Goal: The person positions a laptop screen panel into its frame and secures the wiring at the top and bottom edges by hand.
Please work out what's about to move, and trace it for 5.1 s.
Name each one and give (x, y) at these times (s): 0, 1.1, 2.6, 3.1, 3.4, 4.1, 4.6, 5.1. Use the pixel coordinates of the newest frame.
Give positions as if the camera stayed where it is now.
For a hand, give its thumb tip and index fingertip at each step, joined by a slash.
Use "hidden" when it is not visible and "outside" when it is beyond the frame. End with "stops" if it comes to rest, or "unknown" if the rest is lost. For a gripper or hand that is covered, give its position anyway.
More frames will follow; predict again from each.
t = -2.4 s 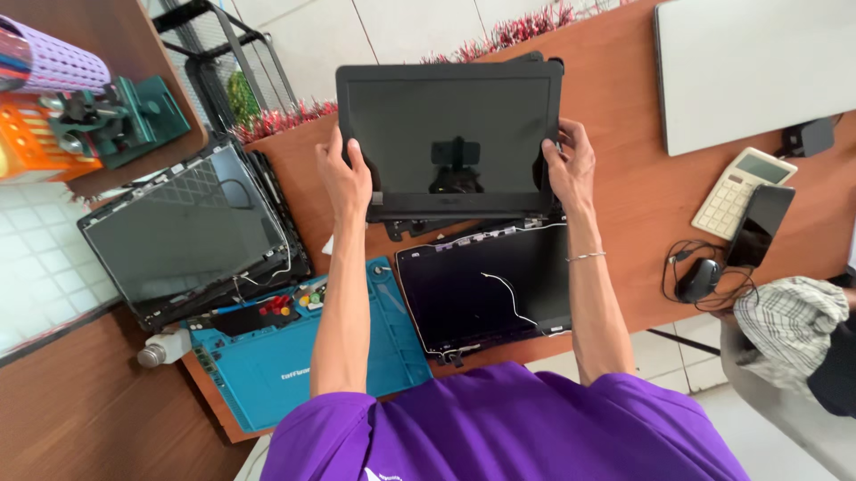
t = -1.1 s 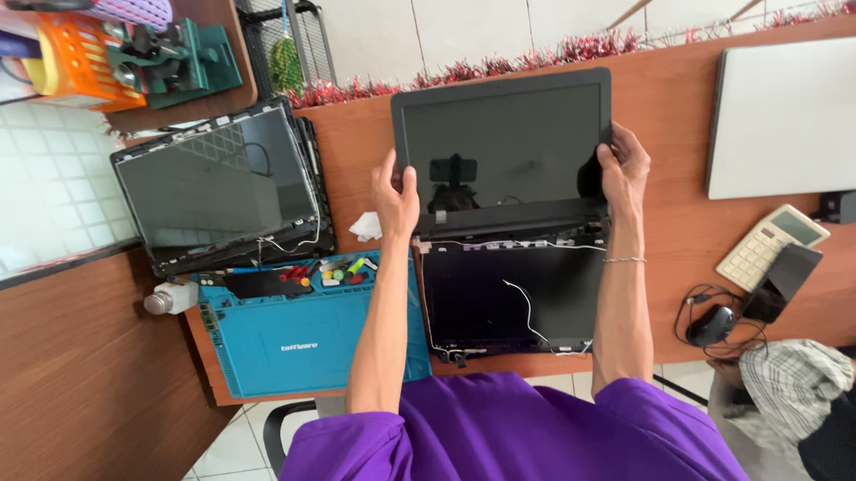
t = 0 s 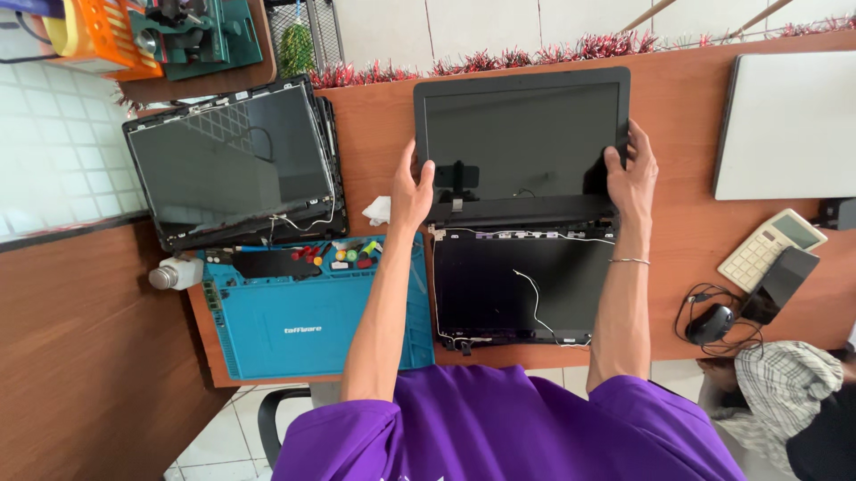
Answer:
laptop screen with black bezel: (522, 147) (500, 193) stops
laptop screen panel with white wires: (522, 287) (522, 287) (522, 287) (496, 296) (497, 295) (501, 301) (485, 308) (476, 305)
left hand: (429, 161)/(417, 133) (303, 322)/(308, 310) (389, 317)/(395, 306) (421, 314)/(414, 289) (427, 307)/(413, 284) (440, 298)/(417, 284) (420, 305)/(399, 293) (405, 305)/(388, 291)
right hand: (609, 148)/(628, 116) (440, 252)/(437, 235) (494, 336)/(505, 329) (555, 306)/(607, 292) (559, 300)/(599, 279) (563, 301)/(594, 286) (545, 307)/(579, 291) (530, 307)/(570, 283)

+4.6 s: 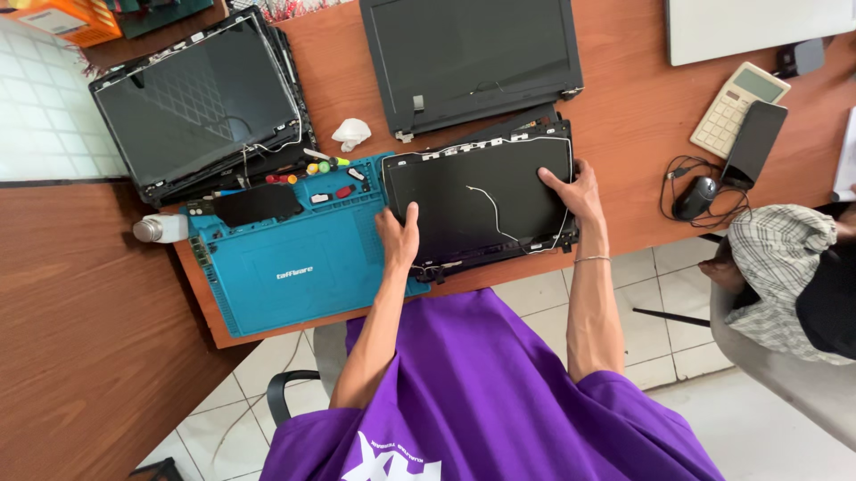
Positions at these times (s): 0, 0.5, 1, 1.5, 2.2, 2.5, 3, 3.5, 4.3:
laptop screen panel with white wires: (480, 200) (468, 198) (467, 195) (471, 204) (432, 234) (380, 262) (293, 295) (286, 291) (289, 280)
left hand: (416, 202)/(394, 201) (401, 204)/(382, 199) (397, 223)/(384, 206) (393, 223)/(381, 210) (342, 251)/(337, 240) (293, 278)/(291, 269) (219, 315)/(217, 305) (219, 307)/(217, 299) (223, 293)/(223, 286)
right hand: (535, 165)/(566, 154) (521, 172)/(556, 146) (534, 188)/(555, 163) (552, 187)/(560, 165) (522, 219)/(527, 200) (472, 245)/(475, 226) (385, 282)/(387, 255) (359, 282)/(375, 244) (360, 273)/(380, 239)

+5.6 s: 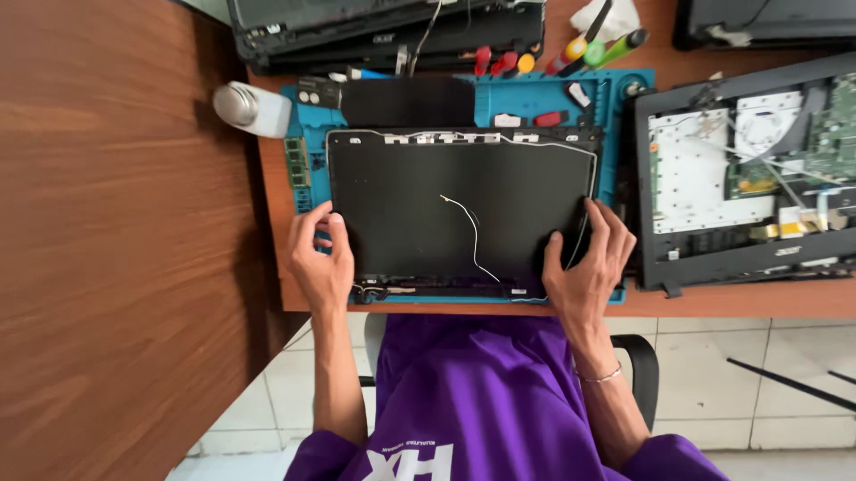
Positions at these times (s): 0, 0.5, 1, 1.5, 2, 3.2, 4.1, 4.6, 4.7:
laptop screen panel with white wires: (460, 212) (457, 212) (456, 212) (458, 209) (459, 207) (449, 208) (460, 226) (465, 229) (466, 233)
right hand: (559, 235)/(588, 201) (554, 231)/(575, 202) (553, 230)/(572, 201) (550, 225)/(562, 196) (540, 226)/(553, 190) (535, 229)/(550, 193) (540, 240)/(551, 204) (546, 231)/(560, 198) (548, 224)/(563, 189)

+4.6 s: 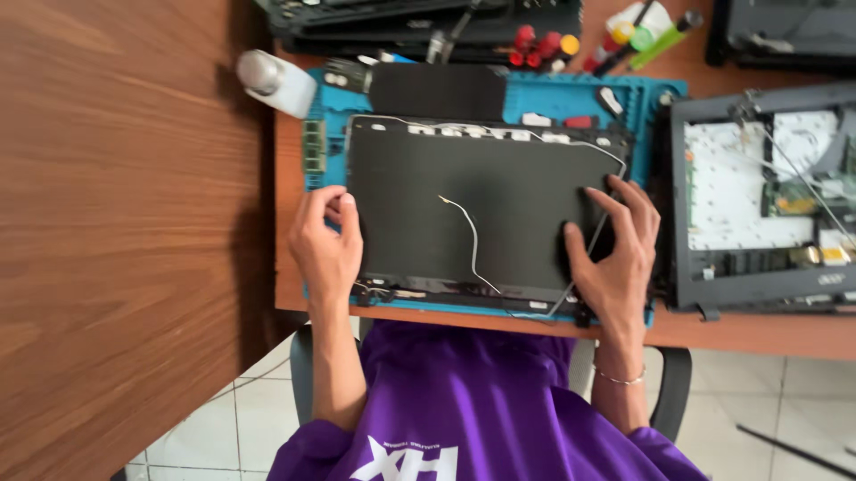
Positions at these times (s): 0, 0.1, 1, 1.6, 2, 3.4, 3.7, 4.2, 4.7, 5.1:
laptop screen panel with white wires: (484, 215) (484, 219) (482, 222) (469, 232) (473, 231) (470, 195) stops
left hand: (347, 196)/(343, 192) (350, 196)/(343, 187) (449, 235)/(446, 231) (347, 179)/(337, 155) (393, 152)/(390, 123) (397, 105)/(396, 100) (402, 110)/(399, 103) (400, 115)/(401, 109) (396, 115)/(402, 109) (401, 122)/(412, 110)
right hand: (571, 228)/(591, 192) (574, 220)/(596, 182) (570, 181)/(575, 146) (578, 177)/(575, 162) (544, 195)/(544, 164) (466, 138)/(438, 115) stops

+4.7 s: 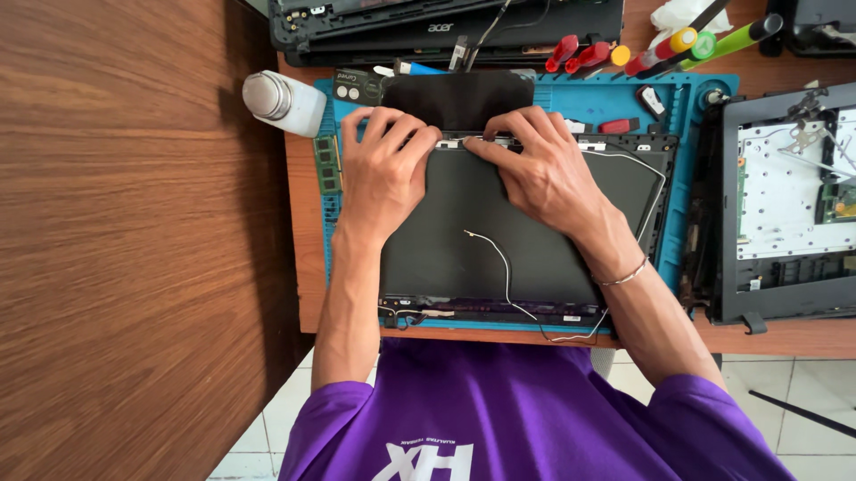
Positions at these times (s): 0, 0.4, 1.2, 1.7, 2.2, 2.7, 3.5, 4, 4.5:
left hand: (428, 141)/(435, 135) (433, 148)/(447, 136) (431, 151)/(449, 140) (431, 152)/(449, 142) (443, 136)/(448, 131) (450, 132)/(452, 130) (451, 135)/(451, 132) (449, 139)/(456, 133) (449, 141)/(460, 130)

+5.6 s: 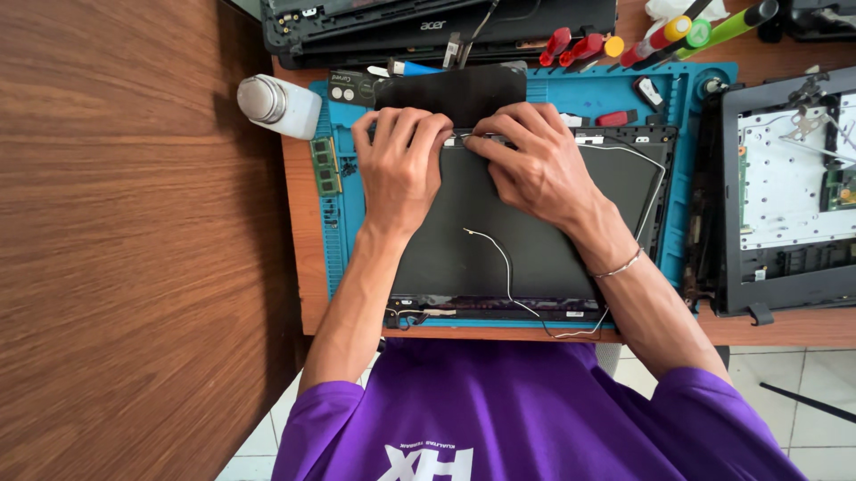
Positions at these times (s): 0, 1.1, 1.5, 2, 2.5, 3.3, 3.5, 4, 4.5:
left hand: (445, 127)/(446, 125) (444, 127)/(446, 125) (432, 135)/(444, 125) (437, 140)/(446, 132) (431, 140)/(442, 133) (428, 151)/(449, 136) (435, 151)/(450, 136) (433, 151)/(452, 135) (429, 147)/(440, 141)

